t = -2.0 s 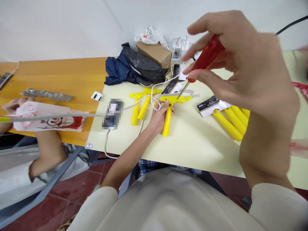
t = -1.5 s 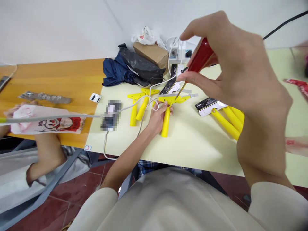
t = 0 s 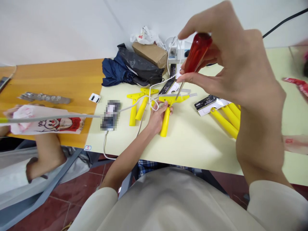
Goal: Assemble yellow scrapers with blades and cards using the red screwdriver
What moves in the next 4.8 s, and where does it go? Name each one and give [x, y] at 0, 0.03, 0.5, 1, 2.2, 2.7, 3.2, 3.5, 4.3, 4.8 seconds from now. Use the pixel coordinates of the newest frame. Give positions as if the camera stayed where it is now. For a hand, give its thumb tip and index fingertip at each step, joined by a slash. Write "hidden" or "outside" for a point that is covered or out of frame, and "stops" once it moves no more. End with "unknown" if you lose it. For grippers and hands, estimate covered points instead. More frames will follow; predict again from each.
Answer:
red-handled screwdriver: [193, 62] [193, 62] [197, 59] [224, 34] [180, 86] [179, 84] [186, 88] [189, 92] [245, 57] outside
yellow scraper with blade: [167, 114] [167, 114] [167, 114] [166, 114] [168, 115] [167, 115] [167, 116] [173, 118] [203, 90] [233, 61]
black and white packaging card: [170, 86] [170, 86] [170, 86] [170, 86] [170, 86] [170, 86] [170, 86] [170, 86] [170, 86] [177, 91]
left hand: [169, 103]/[162, 104] [169, 103]/[163, 104] [170, 103]/[162, 104] [168, 100]/[162, 102] [173, 105]/[167, 102] [170, 103]/[166, 101] [171, 105]/[165, 99] [178, 109]/[169, 105] [171, 110]/[164, 102] [168, 100]/[167, 83]
right hand: [183, 85]/[178, 47] [184, 83]/[177, 46] [180, 86]/[186, 47] [198, 66]/[207, 19] [174, 96]/[182, 93] [174, 95]/[182, 92] [177, 100]/[191, 95] [180, 104]/[197, 99] unknown

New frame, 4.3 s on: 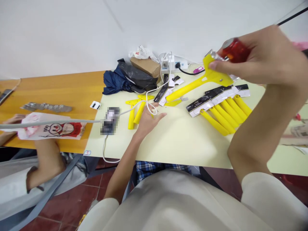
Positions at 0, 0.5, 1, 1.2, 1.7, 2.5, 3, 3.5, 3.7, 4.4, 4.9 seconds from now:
red-handled screwdriver: [211, 68] [244, 42] [209, 76] [207, 77] [194, 86] [212, 146] [213, 158] [219, 156] [216, 149] [210, 135] [184, 132]
yellow scraper with blade: [187, 92] [204, 71] [190, 101] [187, 103] [174, 112] [181, 147] [182, 153] [184, 146] [182, 141] [176, 141] [168, 149]
black and white packaging card: [163, 94] [164, 95] [173, 119] [173, 117] [159, 127] [153, 150] [155, 151] [162, 140] [159, 135] [160, 145] [171, 148]
left hand: [165, 112]/[159, 105] [162, 104]/[161, 90] [167, 121]/[172, 112] [167, 119]/[165, 103] [156, 126]/[157, 117] [151, 149]/[155, 137] [150, 145]/[158, 134] [151, 138]/[155, 128] [150, 137]/[150, 124] [156, 150]/[157, 131] [170, 152]/[168, 136]

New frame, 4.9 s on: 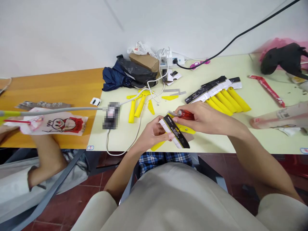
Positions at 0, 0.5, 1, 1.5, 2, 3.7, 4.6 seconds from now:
red-handled screwdriver: [186, 116] [200, 90] [209, 100] [224, 84] [210, 86] [214, 122] [221, 94]
yellow scraper with blade: [172, 133] [169, 126] [176, 120] [188, 111] [207, 112] [205, 117] [213, 96]
black and white packaging card: [174, 132] [176, 112] [180, 101] [190, 93] [199, 98] [197, 99] [194, 77]
left hand: [174, 136]/[170, 124] [176, 113]/[169, 109] [179, 104]/[173, 101] [181, 101]/[182, 97] [175, 120]/[174, 115] unknown
right hand: [174, 119]/[189, 123] [183, 94]/[188, 97] [191, 103]/[190, 92] [203, 91]/[202, 85] [205, 94]/[210, 94] [203, 119]/[204, 119] [219, 94]/[204, 93]

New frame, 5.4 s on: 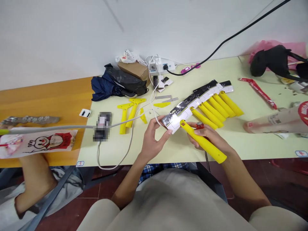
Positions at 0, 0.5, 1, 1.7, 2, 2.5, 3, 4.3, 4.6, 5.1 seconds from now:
red-handled screwdriver: [199, 128] [213, 144] [229, 140] [204, 128] [202, 138] [206, 145] [210, 153] [202, 167] [200, 171] [192, 141]
yellow scraper with blade: [196, 137] [210, 150] [224, 142] [198, 132] [197, 145] [200, 152] [201, 162] [190, 169] [186, 170] [197, 160]
black and white packaging card: [176, 118] [189, 130] [210, 127] [178, 120] [178, 132] [180, 140] [187, 157] [177, 153] [170, 155] [175, 145]
left hand: [170, 131]/[164, 118] [118, 124]/[111, 119] [110, 119]/[98, 113] [116, 120]/[104, 113] [154, 124]/[154, 123] [172, 113]/[173, 115] [166, 112]/[165, 114] [176, 154]/[180, 156] [177, 161]/[176, 136] [175, 142]/[179, 133]
right hand: [192, 131]/[181, 124] [209, 149]/[196, 139] [234, 145]/[224, 151] [199, 128]/[188, 125] [197, 141]/[185, 138] [204, 151]/[191, 146] [214, 165]/[198, 157] [191, 175]/[186, 174] [189, 177]/[180, 171] [178, 147]/[182, 154]

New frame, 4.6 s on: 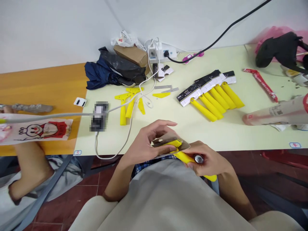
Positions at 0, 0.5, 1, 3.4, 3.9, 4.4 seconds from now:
red-handled screwdriver: [198, 159] [192, 131] [198, 125] hidden hidden hidden
yellow scraper with blade: [185, 157] [196, 149] [196, 138] [192, 114] stops
black and white packaging card: [169, 144] [174, 135] [178, 122] [178, 101] stops
yellow scraper handle: [123, 110] [123, 110] [123, 110] [132, 122] [153, 123] [159, 123]
left hand: [177, 149]/[176, 125] [175, 132]/[179, 123] [180, 118]/[181, 112] [131, 120]/[132, 115] [158, 123]/[154, 113] [161, 126]/[160, 118]
right hand: [187, 165]/[179, 159] [177, 136]/[181, 144] [184, 129]/[189, 137] unknown

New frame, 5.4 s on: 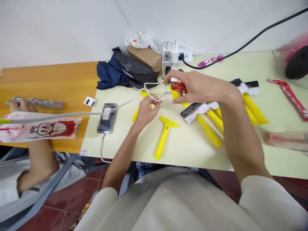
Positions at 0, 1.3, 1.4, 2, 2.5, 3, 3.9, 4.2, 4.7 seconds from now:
red-handled screwdriver: [180, 87] [171, 110] [169, 112] [202, 87] [204, 87] [185, 92] [210, 74] [192, 86] [192, 85]
yellow scraper handle: [163, 137] [163, 137] [163, 137] [163, 137] [163, 137] [163, 137] [168, 128] [168, 122] [174, 121]
yellow clamp plate: [176, 96] [173, 118] [172, 119] [196, 96] [197, 96] [179, 100] [193, 89] [183, 98] [182, 97]
thin metal blade: hidden hidden hidden [181, 98] [178, 97] [171, 98] [182, 84] hidden hidden
left hand: [159, 103]/[160, 102] [164, 115]/[161, 116] [165, 120]/[162, 121] [175, 96]/[176, 92] [173, 100]/[173, 99] [175, 101]/[170, 97] [171, 129]/[168, 119] [180, 117]/[175, 111] [179, 113]/[181, 105]
right hand: [173, 99]/[169, 87] [172, 116]/[179, 114] [171, 117]/[178, 115] [202, 94]/[210, 92] [206, 95]/[212, 94] [188, 97]/[192, 97] [197, 89]/[206, 87] [187, 97]/[197, 94] [184, 95]/[198, 91]

